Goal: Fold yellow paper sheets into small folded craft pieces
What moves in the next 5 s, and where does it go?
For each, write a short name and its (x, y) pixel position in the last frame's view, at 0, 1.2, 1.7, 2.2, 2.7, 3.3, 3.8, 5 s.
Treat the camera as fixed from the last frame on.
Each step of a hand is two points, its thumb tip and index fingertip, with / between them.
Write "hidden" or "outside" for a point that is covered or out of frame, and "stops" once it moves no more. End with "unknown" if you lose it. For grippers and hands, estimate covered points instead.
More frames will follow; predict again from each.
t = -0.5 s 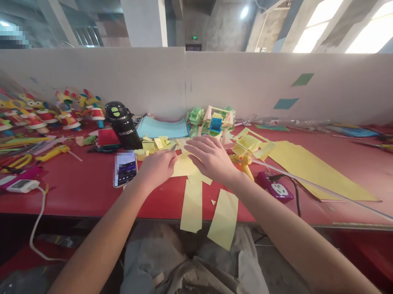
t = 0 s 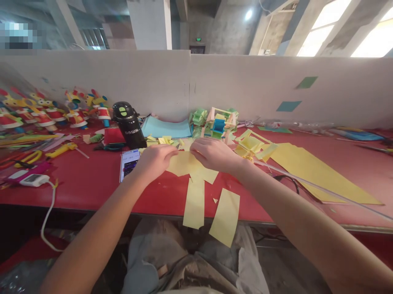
angular cut yellow paper sheet: (185, 163) (187, 163) (186, 162) (192, 152) (198, 160) (207, 170) (201, 175) (194, 172)
left hand: (173, 152)/(179, 156) (182, 153)/(185, 154) (172, 155)/(176, 157) (187, 155)/(189, 153) (189, 154)/(188, 150) (180, 164)/(187, 164) (197, 168)/(195, 165) (198, 166)/(196, 161)
right hand: (194, 151)/(194, 155) (192, 151)/(190, 156) (198, 154)/(195, 160) (196, 164)/(195, 169) (207, 158)/(207, 161) (212, 159)/(208, 157) (207, 157)/(201, 157) (202, 170)/(198, 165)

